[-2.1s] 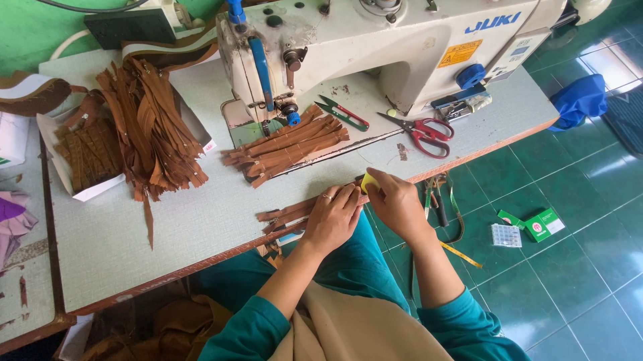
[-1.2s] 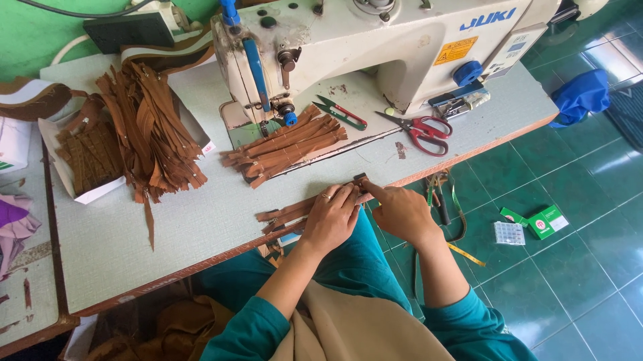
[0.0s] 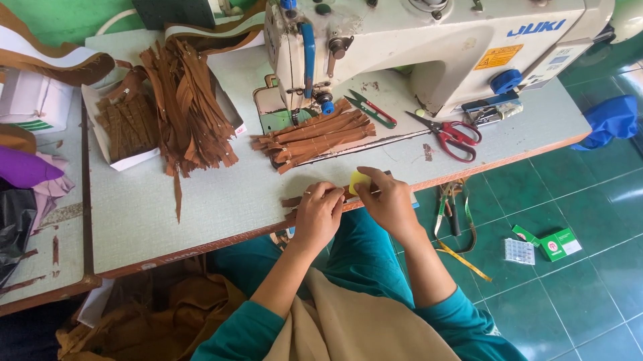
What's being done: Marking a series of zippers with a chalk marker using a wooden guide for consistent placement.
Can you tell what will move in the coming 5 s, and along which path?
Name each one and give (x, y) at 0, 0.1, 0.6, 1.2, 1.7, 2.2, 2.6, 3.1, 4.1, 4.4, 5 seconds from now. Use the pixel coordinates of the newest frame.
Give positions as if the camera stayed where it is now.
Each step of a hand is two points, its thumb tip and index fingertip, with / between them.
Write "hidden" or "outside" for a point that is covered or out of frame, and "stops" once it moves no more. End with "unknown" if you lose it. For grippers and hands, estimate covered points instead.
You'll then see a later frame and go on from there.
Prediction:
yellow tailor's chalk: (359, 182) (355, 181) (350, 182) (352, 180) (347, 179) (353, 189) (356, 190) (352, 190) (364, 211) (346, 184) (335, 177)
left hand: (342, 196)/(342, 193) (342, 197)/(343, 193) (342, 198)/(342, 195) (342, 197)/(341, 195) (342, 198)/(342, 196) (342, 198)/(342, 196) (342, 197)/(341, 195) (343, 198)/(342, 195) (326, 201)/(328, 197) stops
right hand: (361, 185)/(359, 167) (358, 183)/(357, 167) (352, 183)/(350, 169) (354, 183)/(355, 170) (348, 181)/(348, 169) (355, 192)/(354, 180) (358, 194)/(356, 181) (355, 191)/(352, 179) (368, 218)/(348, 193) (348, 187)/(344, 170) (339, 181)/(336, 168)

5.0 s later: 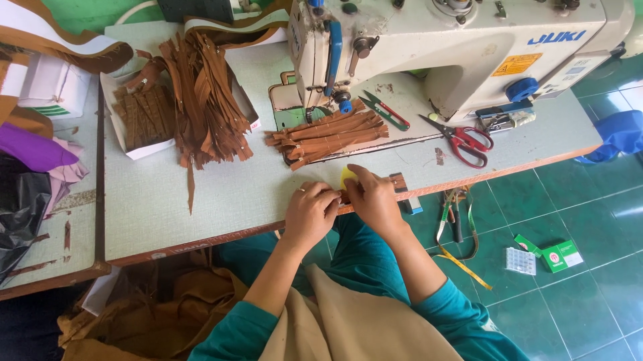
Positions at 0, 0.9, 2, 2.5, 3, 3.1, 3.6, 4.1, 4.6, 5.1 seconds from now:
yellow tailor's chalk: (348, 176) (364, 213) (367, 197) (382, 171) (382, 171) (381, 171) (350, 181) (377, 172) (422, 163) (431, 158)
brown zipper: (346, 197) (349, 194) (344, 201) (339, 156) stops
brown zipper: hidden hidden hidden hidden hidden hidden (268, 199) (329, 197) (352, 197) (353, 196)
left hand: (337, 199)/(338, 197) (337, 198)/(339, 196) (314, 210)/(315, 205) (300, 162)/(296, 156) (184, 131)/(167, 121) (173, 133)/(165, 123) (307, 210)/(305, 189) (289, 203)/(287, 192) (314, 208)/(314, 201) (318, 208)/(315, 203)
right hand: (351, 181)/(349, 167) (365, 219)/(350, 194) (372, 198)/(363, 178) (384, 172)/(387, 156) (385, 173)/(391, 156) (384, 173)/(389, 156) (339, 193)/(345, 173) (369, 192)/(375, 167) (409, 178)/(416, 162) (408, 174)/(427, 156)

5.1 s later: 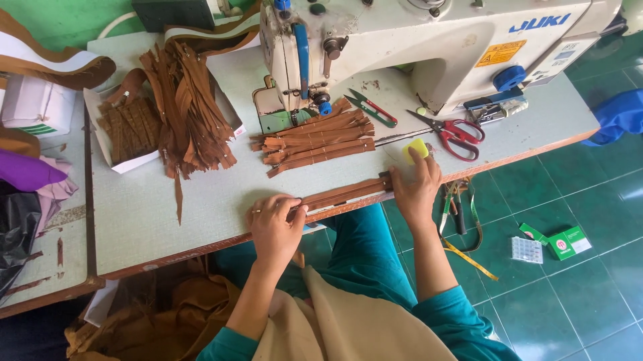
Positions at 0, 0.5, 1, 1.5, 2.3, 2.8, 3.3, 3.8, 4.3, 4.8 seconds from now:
yellow tailor's chalk: (416, 151) (422, 157) (420, 158) (438, 158) (391, 176) (381, 175) (387, 182) (392, 178) (381, 174) (380, 176)
left hand: (303, 209)/(300, 204) (304, 208)/(302, 202) (290, 211)/(289, 193) (300, 201)/(301, 189) (377, 184)/(378, 181) stops
right hand: (394, 170)/(411, 150) (395, 176)/(417, 158) (390, 177)/(417, 157) (411, 172)/(433, 156) (392, 178)/(390, 163) (385, 176)/(380, 166) (392, 187)/(387, 174) (398, 183)/(392, 171) (386, 176)/(381, 164) (400, 195)/(385, 184)

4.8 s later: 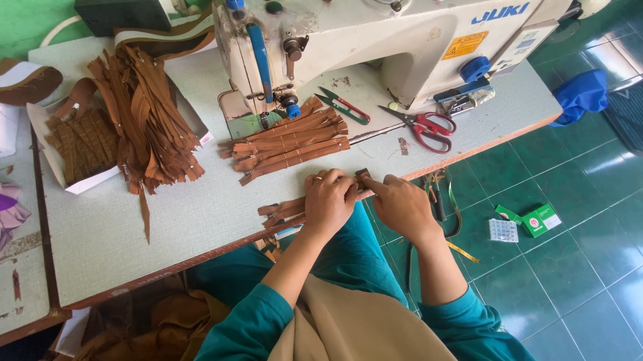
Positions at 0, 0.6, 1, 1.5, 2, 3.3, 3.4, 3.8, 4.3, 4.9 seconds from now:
yellow tailor's chalk: (359, 177) (358, 180) (357, 182) (325, 186) (328, 184) (320, 186) (320, 186) (325, 184) (341, 210) (315, 189)
left hand: (354, 185)/(354, 182) (317, 201)/(316, 195) (316, 202)/(319, 198) (318, 203)/(319, 198) (318, 203)/(319, 196) (317, 201)/(318, 196) (318, 201)/(319, 196) (317, 202)/(319, 197) (296, 204)/(302, 199) (303, 205)/(305, 201)
right hand: (379, 194)/(364, 183) (379, 195)/(361, 186) (364, 181)/(354, 163) (328, 188)/(324, 174) (331, 186)/(330, 174) (323, 187)/(317, 175) (324, 187)/(317, 175) (330, 186)/(323, 170) (344, 216)/(327, 198) (320, 189)/(312, 174)

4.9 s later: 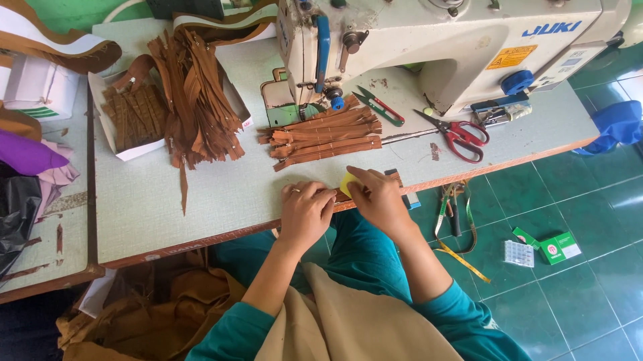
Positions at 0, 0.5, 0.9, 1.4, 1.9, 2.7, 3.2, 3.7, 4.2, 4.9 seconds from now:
yellow tailor's chalk: (348, 183) (338, 183) (347, 193) (341, 193) (361, 207) (320, 190) (316, 186) (319, 202) (392, 171) (380, 121)
brown zipper: (342, 194) (341, 195) (343, 194) (342, 193) (344, 192) (340, 195) (339, 194) (342, 193) (343, 195) (334, 159)
left hand: (333, 198)/(336, 194) (332, 199)/(337, 194) (332, 197)/(335, 196) (335, 196)/(334, 197) (331, 195)/(333, 191) (307, 201)/(307, 200) (303, 202)/(306, 201) (306, 201)/(305, 200) (306, 205)/(304, 204) (309, 177)/(297, 177)
right hand: (353, 184)/(347, 169) (342, 184)/(337, 171) (349, 195)/(344, 181) (345, 196)/(341, 183) (358, 209)/(346, 190) (320, 191)/(317, 177) (319, 185)/(317, 172) (320, 203)/(314, 190) (389, 191)/(383, 173) (381, 138)/(375, 126)

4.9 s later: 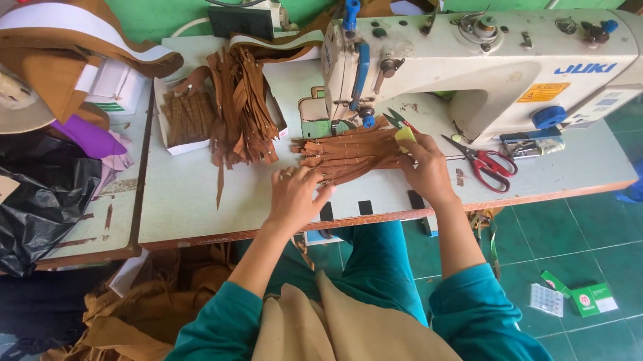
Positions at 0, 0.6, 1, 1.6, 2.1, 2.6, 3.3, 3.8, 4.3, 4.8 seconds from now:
yellow tailor's chalk: (405, 138) (406, 137) (402, 146) (392, 159) (366, 180) (406, 173) (455, 173) (461, 178) stops
brown zipper: (197, 76) (197, 76) (197, 76) (252, 138) (310, 189) (354, 203) (363, 205) stops
left hand: (331, 184)/(320, 183) (307, 165)/(307, 169) (253, 105)/(243, 104) (284, 166)/(268, 148) (316, 193)/(313, 176) (314, 207)/(316, 196) (335, 214)/(338, 208) (342, 215)/(344, 208) (330, 211)/(336, 204) (330, 211)/(330, 212)
right hand: (404, 155)/(400, 142) (405, 151)/(401, 140) (393, 163)/(398, 150) (386, 171)/(384, 162) (357, 203)/(363, 182) (402, 192)/(400, 176) (415, 193)/(447, 173) (428, 191)/(452, 177) (421, 194)/(451, 178) (421, 194)/(452, 178)

